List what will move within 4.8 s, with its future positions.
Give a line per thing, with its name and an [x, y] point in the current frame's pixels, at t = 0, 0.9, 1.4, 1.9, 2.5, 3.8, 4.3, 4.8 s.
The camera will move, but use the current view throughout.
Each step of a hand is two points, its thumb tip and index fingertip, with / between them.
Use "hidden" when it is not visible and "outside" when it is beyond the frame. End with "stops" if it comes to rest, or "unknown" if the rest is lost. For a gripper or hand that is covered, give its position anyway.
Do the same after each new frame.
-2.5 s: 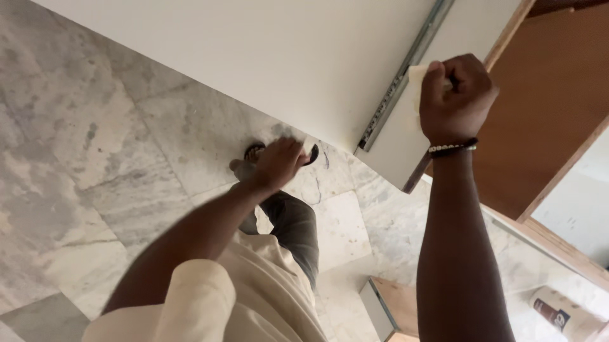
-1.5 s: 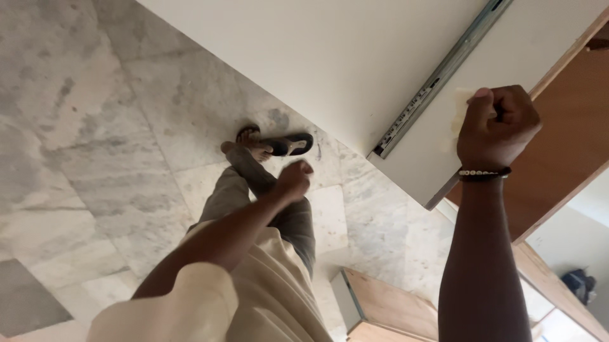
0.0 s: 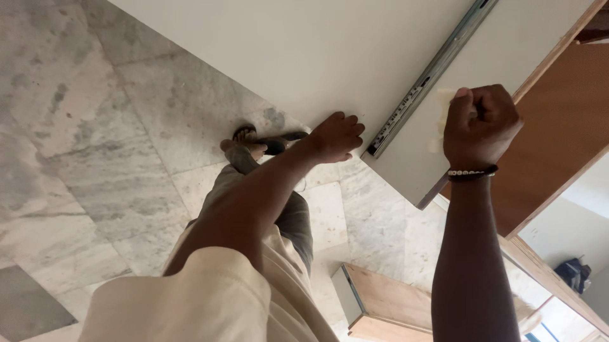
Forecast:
crumpled piece of masking tape: [445, 112] [448, 122] [463, 115] [351, 283] hidden hidden hidden outside
left hand: [349, 157]/[353, 142] [335, 166]/[331, 162] [283, 190]/[275, 187] [349, 270]/[350, 267] outside outside outside outside
right hand: [469, 89]/[465, 110] [474, 91]/[469, 106] [488, 101]/[486, 115] [370, 281]/[369, 285] outside outside outside outside

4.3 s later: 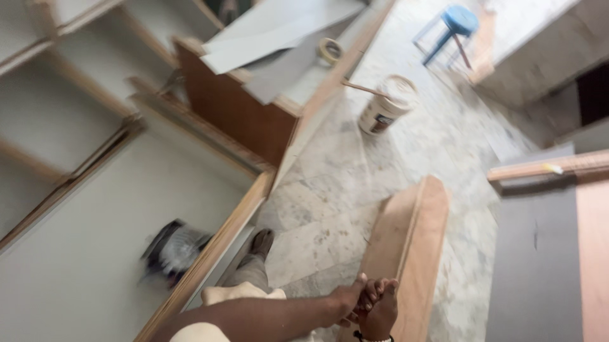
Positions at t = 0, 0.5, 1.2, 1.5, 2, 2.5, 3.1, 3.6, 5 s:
metal file with black and yellow handle: hidden hidden hidden hidden hidden hidden [264, 26] [325, 154] outside
left hand: [365, 274]/[368, 306] [402, 180]/[396, 204] [322, 131]/[311, 130] [296, 119]/[282, 123] [289, 99]/[268, 118] [290, 100]/[270, 119] [297, 103]/[282, 122] [333, 176]/[312, 176] outside
right hand: [399, 281]/[380, 290] [412, 198]/[397, 187] [342, 67]/[333, 73] [263, 60]/[259, 62] [243, 82]/[227, 69] [247, 80]/[236, 74] outside [244, 50]/[241, 52] outside

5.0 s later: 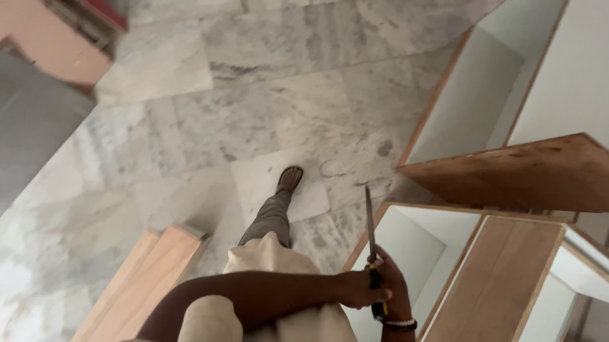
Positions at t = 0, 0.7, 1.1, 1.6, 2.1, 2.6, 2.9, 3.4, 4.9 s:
metal file with black and yellow handle: [373, 255] [465, 139] [495, 66] outside outside outside outside outside outside
left hand: [390, 291]/[367, 300] [473, 109]/[447, 125] [496, 49]/[479, 59] outside outside outside outside outside outside
right hand: [378, 259]/[373, 245] [477, 140]/[463, 135] [513, 56]/[497, 57] [588, 7]/[576, 5] outside outside outside outside outside

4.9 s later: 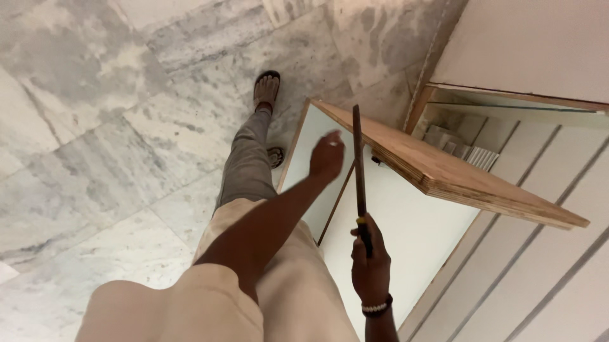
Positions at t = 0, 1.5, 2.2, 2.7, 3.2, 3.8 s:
metal file with black and yellow handle: [361, 185] [370, 179] [356, 153] [351, 156] [381, 202] [378, 238]
left hand: [342, 136]/[338, 126] [378, 129]/[360, 120] [368, 108]/[347, 106] [360, 106]/[348, 109] [360, 174]/[352, 151] [357, 141]/[350, 141]
right hand: [360, 237]/[367, 212] [372, 225]/[377, 199] [362, 193]/[365, 173] [359, 197]/[360, 178] [378, 265]/[386, 243] [371, 299]/[381, 278]

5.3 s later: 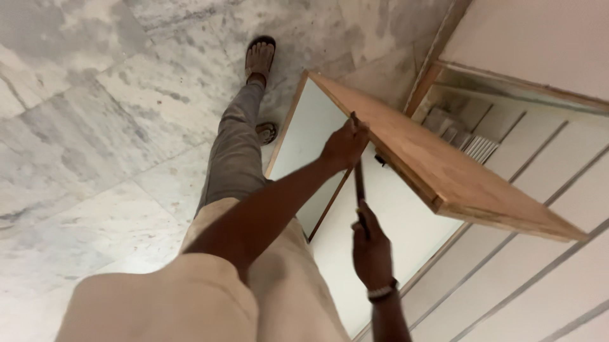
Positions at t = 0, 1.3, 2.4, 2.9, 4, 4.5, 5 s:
metal file with black and yellow handle: [360, 179] [377, 227] [373, 235] [364, 196] [344, 193] [346, 210] [353, 199]
left hand: [368, 126]/[355, 125] [353, 182]/[343, 157] [339, 181]/[332, 180] [361, 143]/[353, 136] [351, 143]/[340, 154] [351, 162]/[342, 164] [331, 136]/[326, 141]
right hand: [360, 225]/[365, 201] [373, 287]/[380, 262] [368, 294]/[375, 268] [364, 251]/[371, 224] [344, 246]/[350, 224] [345, 265]/[350, 243] [346, 258]/[355, 237]

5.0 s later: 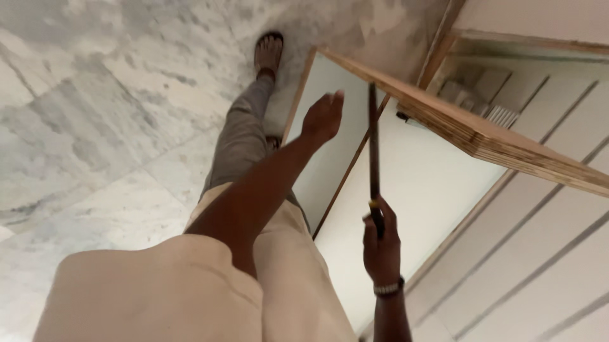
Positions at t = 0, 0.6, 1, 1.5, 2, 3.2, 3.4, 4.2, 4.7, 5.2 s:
metal file with black and yellow handle: [374, 161] [352, 278] [360, 263] [390, 228] [366, 221] [392, 209] [383, 206] [382, 234] [372, 277] [345, 249]
left hand: [345, 103]/[339, 112] [361, 162]/[353, 159] [350, 148]/[343, 148] [342, 118]/[323, 122] [355, 157]/[344, 152] [354, 128]/[391, 128] [362, 135]/[385, 118] [377, 178]/[360, 140] [423, 218]/[406, 196] [357, 175]/[354, 167]
right hand: [370, 223]/[378, 202] [336, 323]/[345, 305] [344, 310]/[352, 291] [377, 280]/[383, 260] [352, 265]/[357, 249] [380, 265]/[386, 246] [376, 265]/[381, 244] [362, 286]/[370, 266] [344, 322]/[355, 305] [344, 314]/[354, 297]

